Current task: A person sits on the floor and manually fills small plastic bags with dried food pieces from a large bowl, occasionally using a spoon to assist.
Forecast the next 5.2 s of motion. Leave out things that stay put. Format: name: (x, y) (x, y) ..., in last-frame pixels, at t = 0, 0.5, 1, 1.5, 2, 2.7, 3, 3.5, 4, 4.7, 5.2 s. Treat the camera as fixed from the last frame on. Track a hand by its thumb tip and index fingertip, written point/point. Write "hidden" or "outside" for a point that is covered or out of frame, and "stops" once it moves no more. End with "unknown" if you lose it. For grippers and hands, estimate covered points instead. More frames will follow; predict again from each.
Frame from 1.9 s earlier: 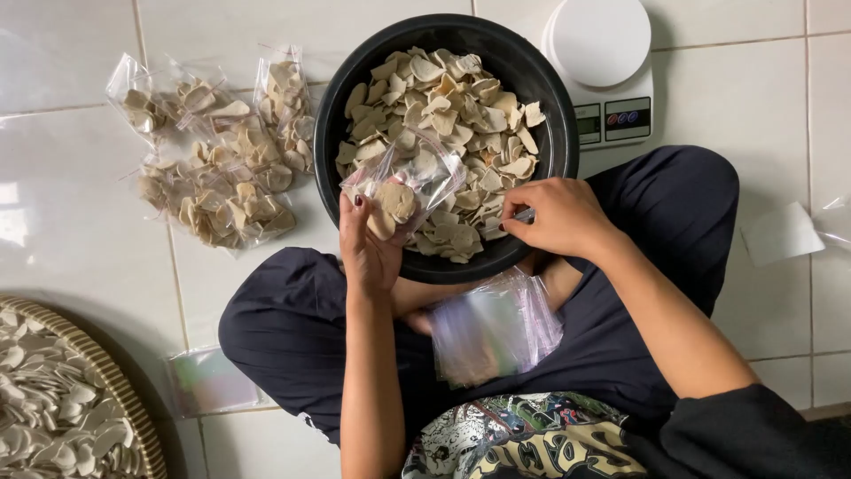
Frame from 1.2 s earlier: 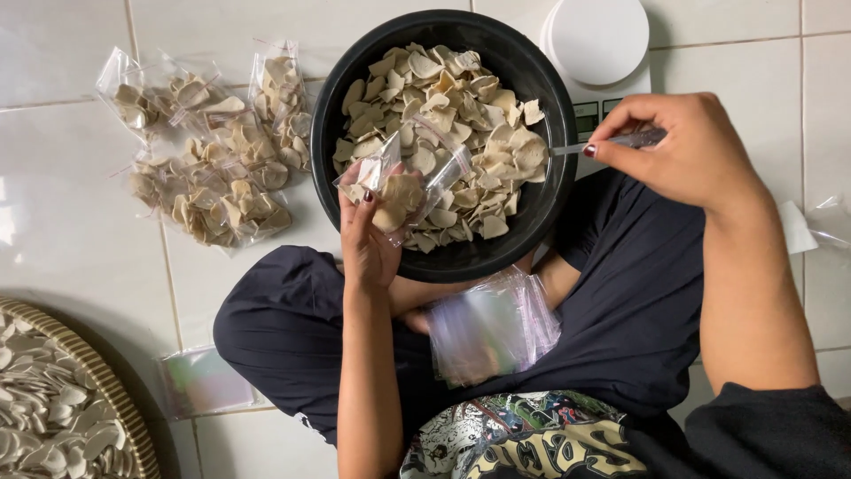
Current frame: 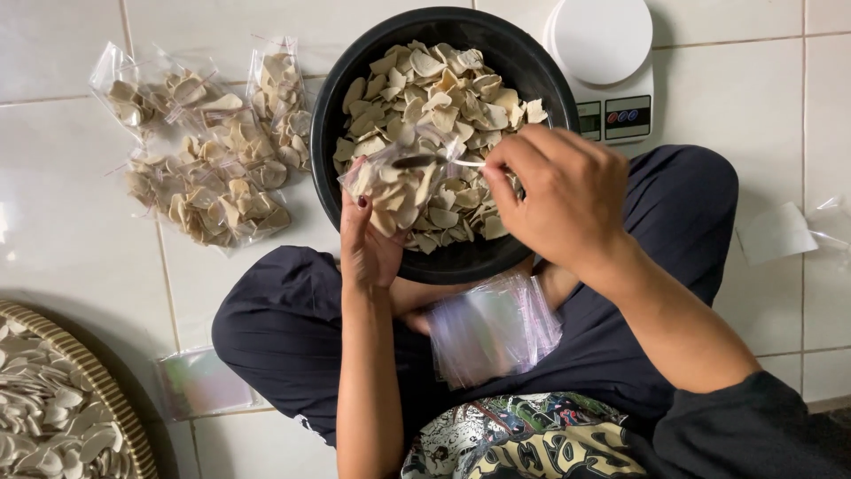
metal spoon: (455, 162) (508, 110) (477, 200) (490, 200) (513, 192) (498, 140) (485, 116) (467, 186) (476, 180) stops
small clear plastic bag of dried chips: (400, 180) (388, 176) (387, 169) (386, 166) (386, 167) (394, 181) (398, 181) (393, 187) (398, 197) (641, 56) (609, 44)
left hand: (369, 201)/(363, 159) (367, 201)/(352, 157) (345, 194)/(346, 163) (345, 191)/(349, 160) (348, 195)/(348, 162) (352, 195)/(353, 158) (355, 205)/(349, 162) (364, 209)/(349, 162) (376, 216)/(366, 169) (372, 212)/(361, 161) (372, 211)/(362, 160)
right hand: (492, 150)/(490, 169) (543, 120)/(552, 125) (466, 206)/(472, 199) (479, 208)/(486, 201) (532, 194)/(536, 185) (531, 152)/(536, 141) (524, 125)/(531, 123) (473, 208)/(477, 177) (420, 205)/(421, 192) (659, 72)/(658, 76) (626, 65)/(618, 66)

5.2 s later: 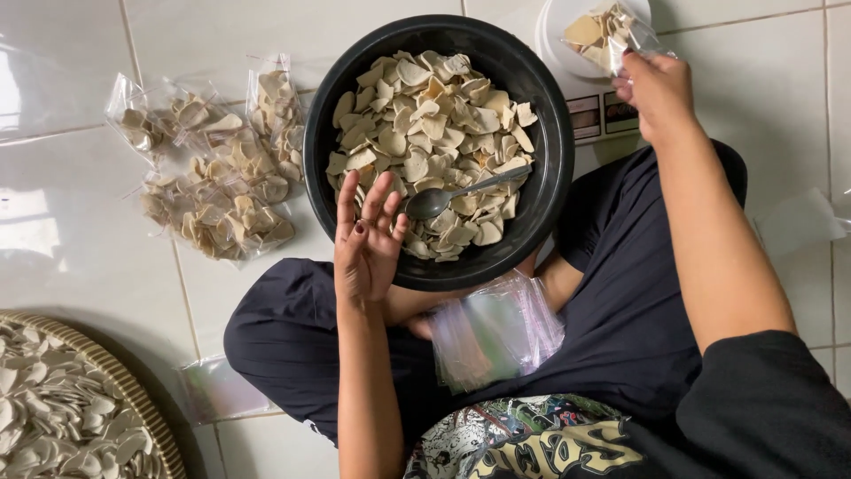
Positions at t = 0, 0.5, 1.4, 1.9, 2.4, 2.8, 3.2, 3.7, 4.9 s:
small clear plastic bag of dried chips: (605, 37) (609, 44) (609, 44) (613, 47) (668, 95) (505, 288) (330, 265) (269, 204) (277, 185)
left hand: (364, 226)/(354, 175) (359, 227)/(350, 178) (357, 225)/(350, 178) (358, 224)/(349, 176) (403, 213)/(389, 180) (511, 313)/(502, 232) (355, 275)/(322, 256) (299, 206)/(273, 205) (234, 178)/(182, 174)
right hand: (624, 57)/(617, 59) (672, 70)/(665, 69) (635, 86)/(634, 76) (648, 70)/(658, 55) (717, 59)/(716, 57) (498, 259)/(514, 261) (484, 198)/(476, 175) (500, 184)/(500, 177) (524, 292)/(536, 255)

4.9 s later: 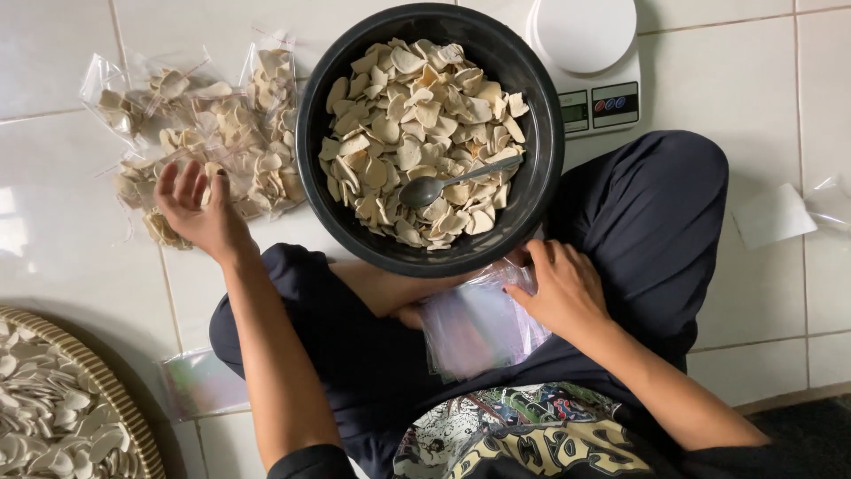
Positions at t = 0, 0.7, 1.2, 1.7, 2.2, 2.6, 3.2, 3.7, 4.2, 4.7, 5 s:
small clear plastic zip bag: hidden (499, 303) (481, 257) (439, 164) (435, 167) (425, 187) (422, 177) (432, 178) (447, 176) (443, 186) (435, 186)
left hand: (224, 170)/(170, 164) (318, 181)/(294, 158) (374, 179)/(370, 151) (409, 175)/(382, 148) (414, 176)/(379, 156) (407, 192)/(400, 182) (416, 186)/(406, 213) (433, 194)/(431, 213) (437, 197)/(418, 149) (448, 209)/(432, 164) (442, 197)/(425, 163)
right hand: (515, 288)/(528, 251) (522, 276)/(513, 277) (513, 204)/(493, 199) (484, 161)/(486, 133) (487, 155)/(490, 137) (478, 187)/(472, 144) (465, 177)/(458, 174) (468, 173)/(470, 160) (494, 151)/(488, 147) (473, 171)/(462, 164) (466, 186)/(453, 168)

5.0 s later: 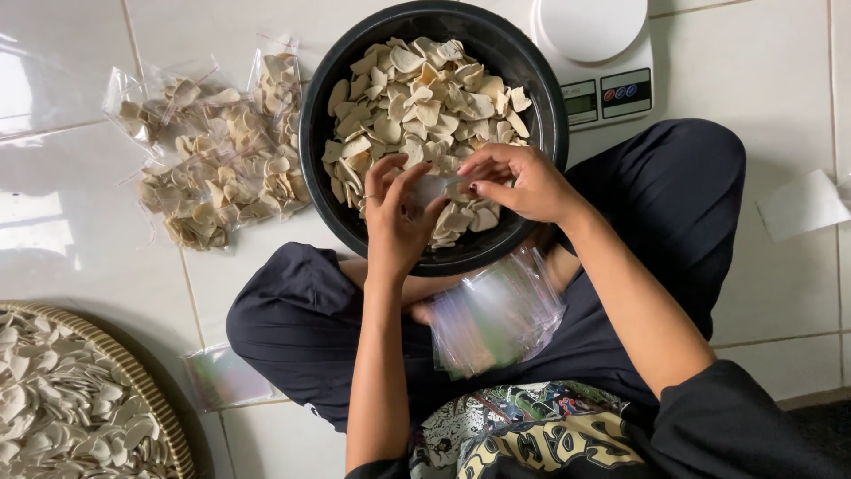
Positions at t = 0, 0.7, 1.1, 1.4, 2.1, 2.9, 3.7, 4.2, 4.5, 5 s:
metal spoon: hidden hidden hidden hidden (494, 132) (478, 159) (492, 165) (565, 119) (486, 158) (516, 97)
small clear plastic zip bag: (439, 186) (435, 180) (432, 179) (426, 176) (403, 162) (407, 162) (410, 161) (414, 170) (415, 179) (406, 173)
left hand: (446, 197)/(428, 164) (441, 192)/(442, 184) (440, 190)/(437, 186) (395, 177)/(397, 169) (376, 176)/(373, 163) (371, 172)/(371, 157) (374, 174)/(376, 161) (385, 179)/(385, 165) (384, 181)/(388, 172) (357, 183)/(364, 170)
right hand: (471, 185)/(457, 168) (466, 193)/(449, 172) (467, 205)/(453, 166) (484, 146)/(479, 137) (514, 139)/(518, 136) (485, 159)/(488, 156) (489, 172)/(492, 164) (584, 123)/(584, 115) (495, 156)/(498, 150) (534, 108)/(542, 107)

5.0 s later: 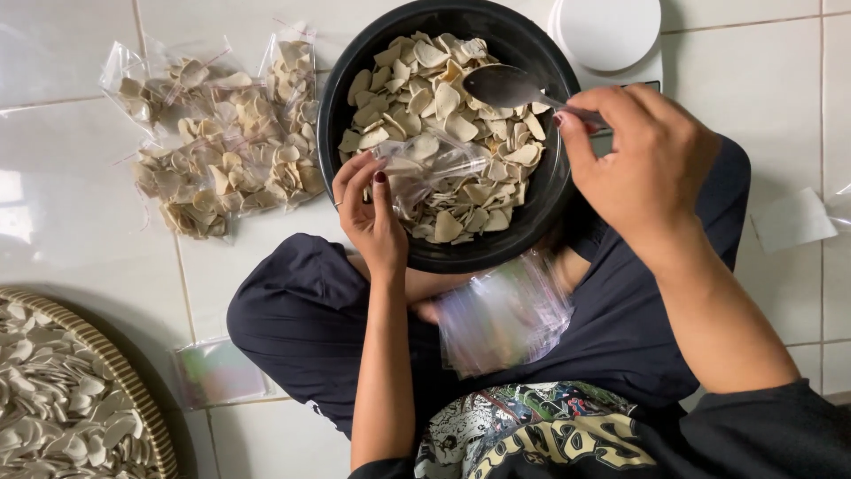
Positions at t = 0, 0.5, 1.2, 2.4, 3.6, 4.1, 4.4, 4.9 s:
metal spoon: (548, 98) (506, 188) (487, 199) (484, 136) (515, 161) (472, 191) (480, 197) (480, 201)
small clear plastic zip bag: (428, 169) (431, 165) (427, 160) (424, 167) (388, 178) (379, 160) (388, 163) (386, 167)
left hand: (377, 176)/(384, 163) (387, 172)/(391, 161) (385, 173)/(386, 162) (387, 172)/(393, 164) (343, 188)/(349, 148) (356, 182)/(346, 145) (374, 188)/(357, 148) (349, 179)/(368, 158)
right hand: (566, 110)/(575, 109) (514, 188)/(524, 192) (480, 206)/(487, 200) (493, 126)/(505, 132) (526, 163)/(534, 166) (476, 192)/(490, 196) (479, 200)/(490, 199) (468, 208)/(480, 204)

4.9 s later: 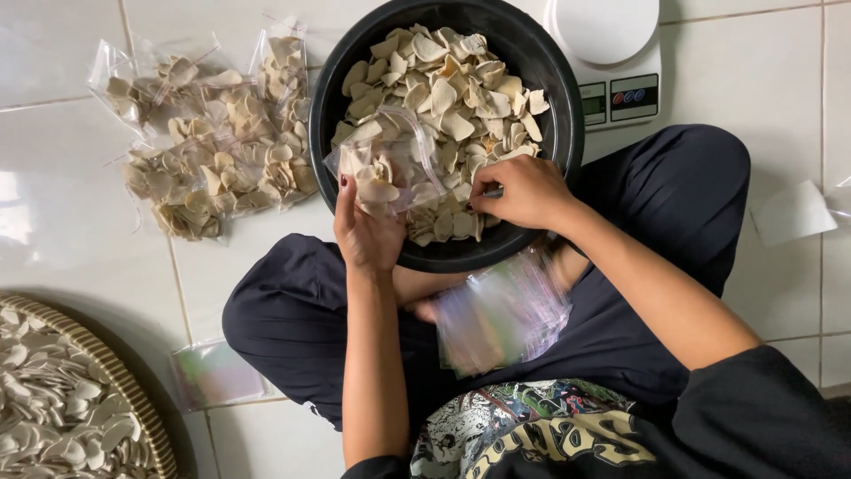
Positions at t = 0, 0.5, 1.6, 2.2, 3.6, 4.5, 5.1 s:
metal spoon: (479, 196) (523, 163) (438, 167) (507, 149) (453, 181) (510, 121) (431, 155)
left hand: (344, 175)/(364, 153) (353, 176)/(354, 145) (368, 189)/(354, 133) (336, 181)/(356, 154) (338, 174)/(354, 148) (364, 193)/(347, 146) (380, 189)/(370, 136)
right hand: (466, 203)/(478, 199) (523, 169)/(531, 161) (449, 163)/(461, 162) (513, 155)/(524, 157) (446, 185)/(456, 185) (528, 129)/(528, 127) (444, 150)/(450, 147)

